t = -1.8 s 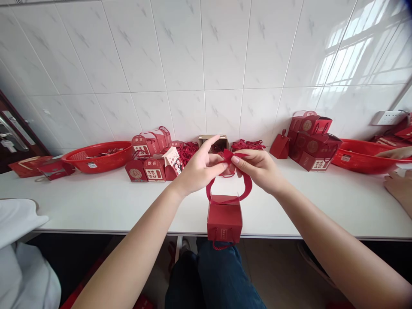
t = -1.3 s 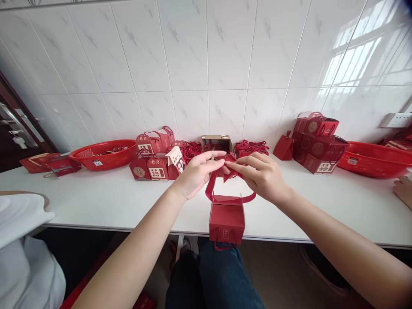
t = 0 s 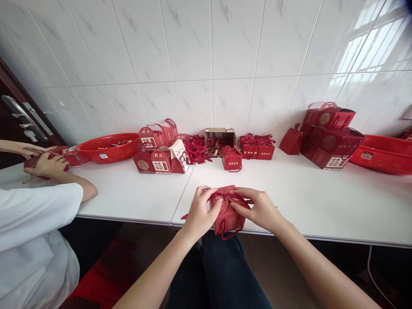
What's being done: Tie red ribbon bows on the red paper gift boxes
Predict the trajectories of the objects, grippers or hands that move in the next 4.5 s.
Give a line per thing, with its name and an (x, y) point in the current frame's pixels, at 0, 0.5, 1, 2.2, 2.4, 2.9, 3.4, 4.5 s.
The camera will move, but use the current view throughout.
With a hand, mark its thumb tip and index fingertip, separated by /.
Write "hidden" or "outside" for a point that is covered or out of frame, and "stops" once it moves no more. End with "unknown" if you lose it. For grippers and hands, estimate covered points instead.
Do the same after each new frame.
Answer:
red gift box with ribbon tie: (228, 211) (226, 209) (231, 213) (231, 212) (230, 212) (227, 215) (227, 212) (235, 216)
left hand: (220, 198)/(220, 189) (221, 200)/(210, 209) (206, 198)/(202, 211) (220, 200)/(229, 190) (220, 203)/(227, 198) (226, 206)/(226, 202) (218, 198)/(213, 201) (224, 200)/(218, 201)
right hand: (233, 203)/(229, 193) (236, 200)/(235, 201) (254, 203)/(256, 213) (231, 198)/(230, 199) (234, 202)/(232, 202) (232, 202)/(234, 203) (238, 201)/(246, 199) (247, 225)/(234, 203)

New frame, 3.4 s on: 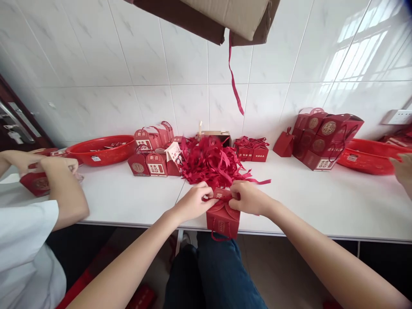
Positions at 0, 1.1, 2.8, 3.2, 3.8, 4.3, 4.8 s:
red gift box with ribbon tie: (223, 214) (232, 218) (273, 146) (272, 145) (268, 146) stops
pile of red ribbons: (211, 163) (211, 163) hidden hidden (211, 166) (215, 184) (203, 178)
right hand: (234, 202)/(242, 201) (243, 226)/(230, 205) (274, 152)/(280, 144) (270, 151)/(276, 146) (251, 165)/(253, 157) (240, 154)/(241, 150) (234, 165)/(235, 158)

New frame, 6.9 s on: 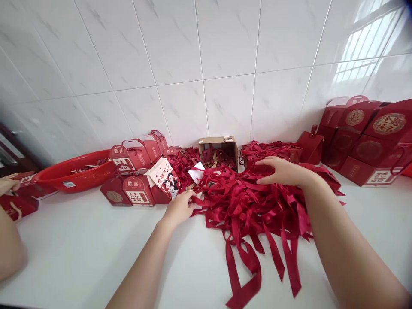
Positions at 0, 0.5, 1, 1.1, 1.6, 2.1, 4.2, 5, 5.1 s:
stack of printed wedding cards: (197, 173) (213, 181) (256, 156) (260, 154) (290, 141) (277, 148) (314, 128) (302, 133) (297, 136)
printed wedding card: hidden hidden hidden (197, 172) (205, 157) (219, 137) hidden hidden hidden
printed wedding card: hidden hidden hidden hidden hidden hidden hidden (208, 172) (201, 159)
left hand: (192, 203)/(197, 196) (198, 191)/(205, 194) unknown
right hand: (258, 181)/(255, 167) (221, 168)/(219, 175) (258, 144)/(256, 145) (264, 142)/(263, 144) (306, 120)/(301, 128) (285, 134)/(308, 147) (313, 123)/(332, 93) (297, 130)/(306, 109) (296, 130)/(304, 111)

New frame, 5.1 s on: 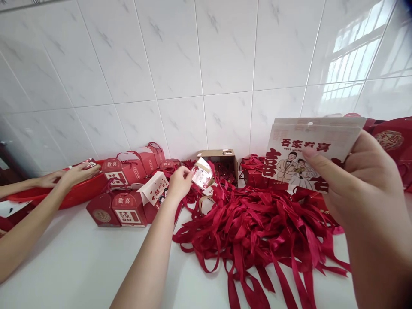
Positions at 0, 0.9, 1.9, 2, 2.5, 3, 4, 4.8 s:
stack of printed wedding cards: (309, 154) (247, 169) (278, 160) (279, 159) (269, 166) (267, 164) (265, 169) (265, 169)
printed wedding card: (207, 204) hidden (208, 187) (209, 172) (179, 158) (216, 164) hidden hidden
left hand: (192, 173)/(192, 177) (226, 168)/(222, 173) (205, 184)/(203, 182) (203, 175)/(204, 174) (199, 163)/(201, 162) (203, 163)/(205, 155) (202, 191)/(202, 187) (196, 164)/(195, 164)
right hand: (310, 150)/(317, 130) (259, 159)/(248, 156) (275, 156)/(275, 142) (276, 155)/(275, 141) (265, 164)/(263, 153) (266, 164)/(263, 153) (266, 168)/(264, 162) (264, 161)/(264, 155)

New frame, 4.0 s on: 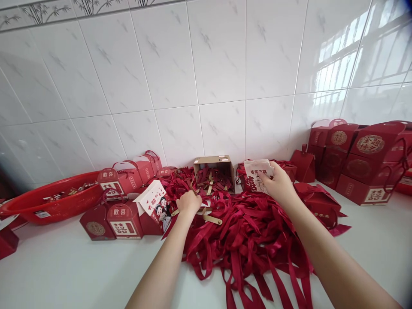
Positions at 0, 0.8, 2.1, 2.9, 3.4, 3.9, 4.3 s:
pile of red ribbons: (248, 236) (248, 236) (242, 233) hidden hidden (178, 235) (238, 231)
stack of printed wedding cards: (259, 175) (258, 175) (208, 131) (215, 158) stops
left hand: (199, 199)/(198, 195) (192, 172)/(191, 172) (235, 235)/(231, 218) unknown
right hand: (259, 174)/(257, 168) (256, 168)/(256, 162) (214, 142)/(207, 134) (176, 182)/(176, 182) (173, 182)/(175, 178) (187, 174)/(189, 179) (187, 195)/(193, 198)

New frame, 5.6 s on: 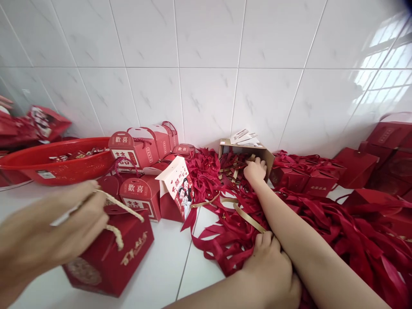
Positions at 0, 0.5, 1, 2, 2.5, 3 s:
pile of red ribbons: (303, 240) (299, 237) (299, 238) (300, 240) (296, 249) (284, 226)
left hand: (270, 268)/(275, 250) (115, 208)/(121, 208) unknown
right hand: (248, 165)/(245, 162) (207, 170)/(207, 169) (227, 160)/(228, 157) (207, 199)/(206, 196) (238, 160)/(236, 155) (333, 241)/(316, 235)

